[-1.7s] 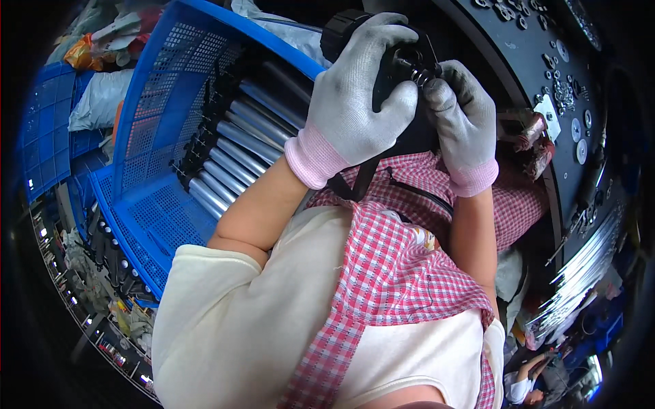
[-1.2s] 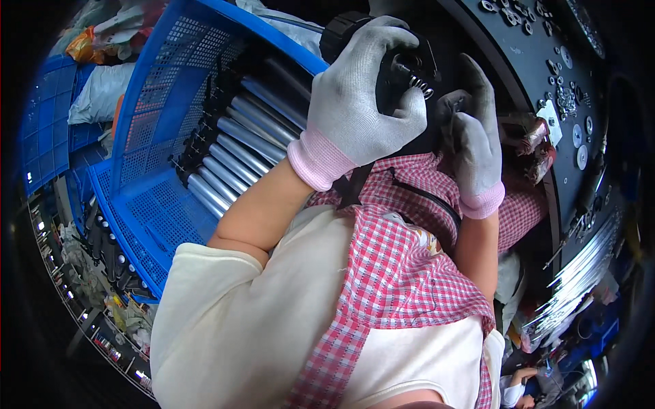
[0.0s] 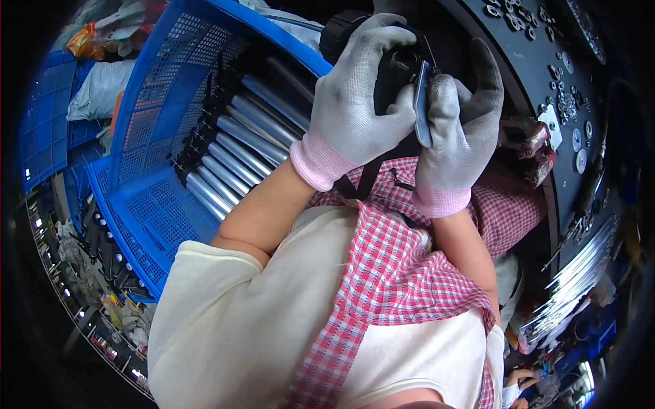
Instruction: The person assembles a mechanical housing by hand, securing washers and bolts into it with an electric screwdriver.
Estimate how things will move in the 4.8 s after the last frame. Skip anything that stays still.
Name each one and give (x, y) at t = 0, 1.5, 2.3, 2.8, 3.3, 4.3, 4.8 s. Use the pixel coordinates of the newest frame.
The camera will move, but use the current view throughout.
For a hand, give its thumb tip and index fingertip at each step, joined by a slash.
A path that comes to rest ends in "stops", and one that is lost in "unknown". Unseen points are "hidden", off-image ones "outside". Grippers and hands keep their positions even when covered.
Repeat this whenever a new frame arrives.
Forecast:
black housing assembly with lever and rod: (391, 63) (280, 50) (533, 302) (554, 187) (551, 159) (532, 150) (528, 139)
small flat metal plate: (423, 102) (310, 60) hidden (595, 107) (584, 85) (533, 85) (534, 75)
small coil spring: hidden hidden hidden (591, 137) (582, 102) (538, 98) (536, 90)
left hand: (406, 89)/(411, 43) (315, 93)/outside unknown
right hand: (441, 81)/(473, 50) (410, 31)/outside (556, 291)/(577, 256) (570, 254)/(576, 240) (556, 241)/(571, 220) (524, 229)/(541, 209) (530, 222)/(536, 199)

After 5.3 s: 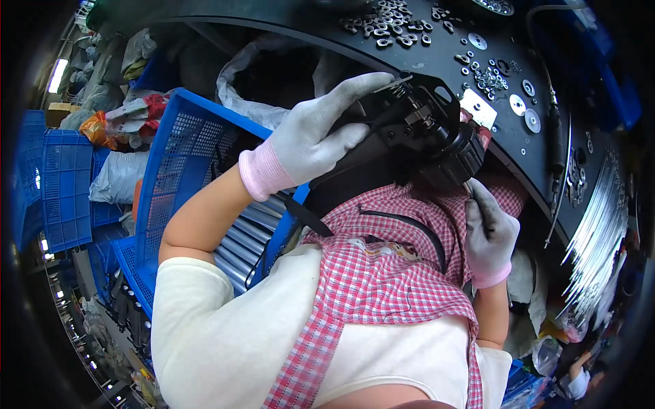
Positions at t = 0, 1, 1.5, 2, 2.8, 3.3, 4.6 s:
black housing assembly with lever and rod: (420, 131) (410, 154) (416, 160) (403, 165) (398, 172) (394, 184) (394, 184)
small flat metal plate: (393, 83) (385, 111) (396, 122) (387, 132) (390, 138) (387, 153) (377, 154)
small coil spring: (398, 92) (387, 118) (399, 132) (389, 143) (390, 148) (388, 162) (379, 162)
left hand: (353, 135)/(385, 79) (358, 145)/(382, 106) (360, 155)/(386, 115) (359, 162)/(380, 124) (357, 169)/(378, 133) (355, 182)/(377, 149) (350, 185)/(367, 150)
right hand: (470, 200)/(470, 177) (448, 218)/(442, 192) (442, 188)/(438, 173) (426, 186)/(422, 156) (389, 164)/(385, 161) (385, 173)/(383, 171) (413, 217)/(402, 209)

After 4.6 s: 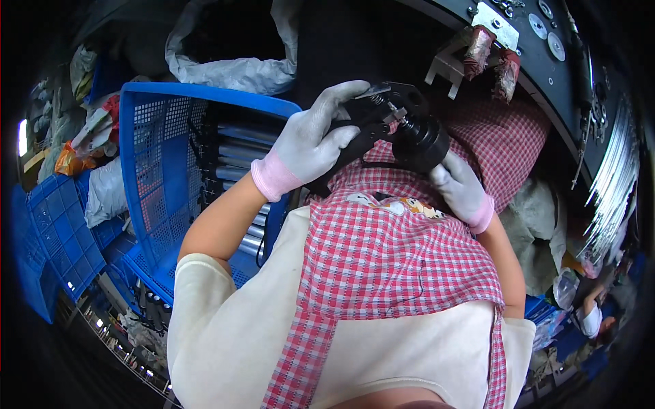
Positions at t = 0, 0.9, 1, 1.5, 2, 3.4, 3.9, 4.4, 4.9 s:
black housing assembly with lever and rod: (401, 125) (397, 166) (394, 166) (392, 162) (396, 158) (413, 134) (505, 79) (512, 58) (489, 63)
small flat metal plate: (374, 90) (391, 141) (390, 140) (385, 140) (393, 133) outside stops
small coil spring: (378, 99) hidden hidden hidden hidden outside stops
left hand: (346, 134)/(359, 87) (363, 174)/(377, 131) (363, 175)/(376, 132) (361, 174)/(371, 131) (367, 172)/(378, 127) outside (434, 92)/(450, 26) (414, 18)/outside (347, 59)/(385, 24)
right hand: (431, 164)/(413, 150) (400, 157)/(394, 150) (398, 158)/(394, 151) (395, 162)/(394, 157) (391, 157)/(391, 147) (413, 170)/(437, 118) (557, 114)/(516, 87) (565, 93)/(512, 81) (540, 89)/(489, 75)

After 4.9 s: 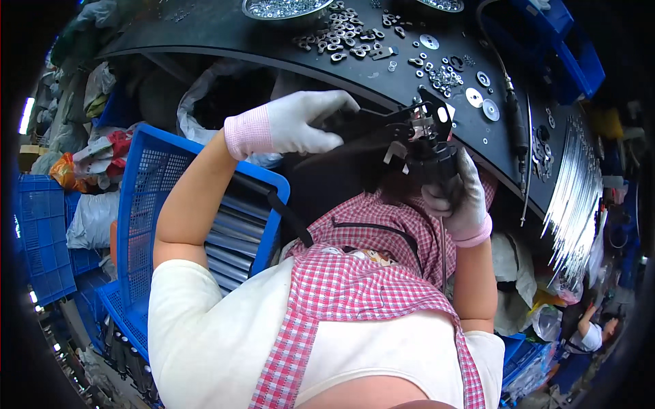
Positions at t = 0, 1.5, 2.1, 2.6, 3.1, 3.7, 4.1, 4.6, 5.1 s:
black housing assembly with lever and rod: (422, 138) (393, 138) (406, 66) (394, 96) (395, 92) (392, 88) (406, 100) (434, 126) (420, 125)
left hand: (325, 143)/(351, 118) (293, 162)/(298, 142) (336, 80)/(331, 7) (353, 105)/(355, 54) (350, 97)/(359, 53) (359, 99)/(356, 52) (366, 79)/(372, 64) (380, 112)/(382, 80) (398, 110)/(392, 96)
right hand: (464, 147)/(426, 147) (443, 205)/(431, 166) (459, 183)/(464, 142) (442, 196)/(436, 152) (424, 194)/(418, 160) (423, 183)/(418, 151) (429, 181)/(435, 155) (437, 199)/(448, 177) (438, 186)/(436, 164)

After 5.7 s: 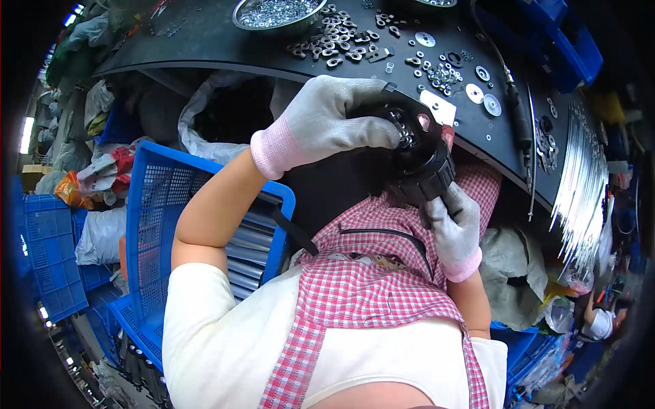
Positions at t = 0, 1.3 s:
black housing assembly with lever and rod: (414, 148) (451, 120)
left hand: (401, 135)/(406, 114) (390, 118)/(385, 65)
right hand: (425, 196)/(418, 175) (468, 174)/(456, 179)

